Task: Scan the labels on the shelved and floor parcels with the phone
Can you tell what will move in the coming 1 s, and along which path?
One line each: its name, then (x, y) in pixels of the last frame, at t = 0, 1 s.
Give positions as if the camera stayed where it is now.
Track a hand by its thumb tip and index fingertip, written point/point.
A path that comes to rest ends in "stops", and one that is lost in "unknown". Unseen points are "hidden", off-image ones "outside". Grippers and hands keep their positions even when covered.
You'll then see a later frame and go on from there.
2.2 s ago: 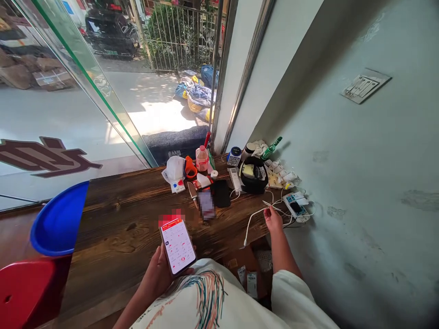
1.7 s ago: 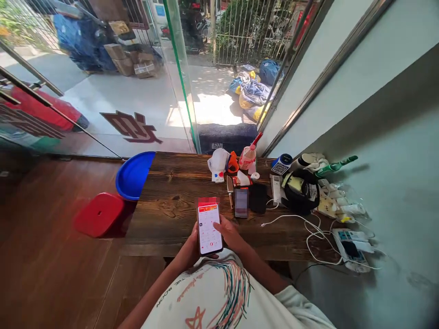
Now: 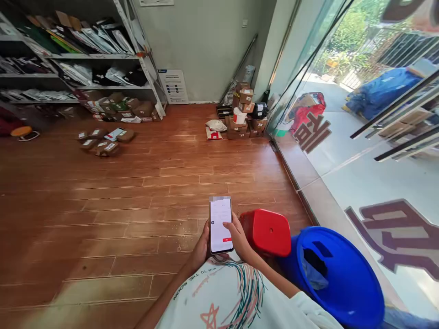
smartphone: (221, 225) (149, 125)
left hand: (210, 225)/(213, 214) (144, 128)/(147, 128)
right hand: (224, 223)/(221, 214) (153, 125)/(147, 122)

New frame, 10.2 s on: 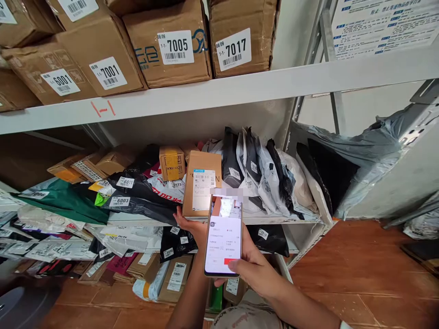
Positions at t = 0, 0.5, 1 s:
smartphone: (224, 234) (245, 235) (240, 235)
right hand: (227, 268)/(231, 218) (248, 265)/(254, 219) (240, 264)/(245, 219)

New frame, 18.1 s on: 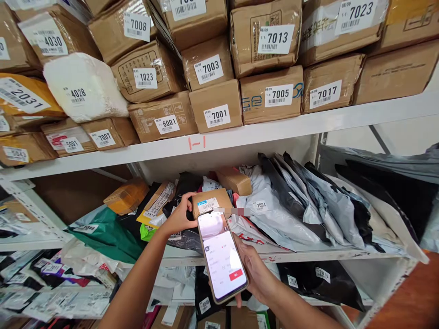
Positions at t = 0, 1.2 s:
right hand: (237, 239)/(218, 231) (215, 289)/(215, 231)

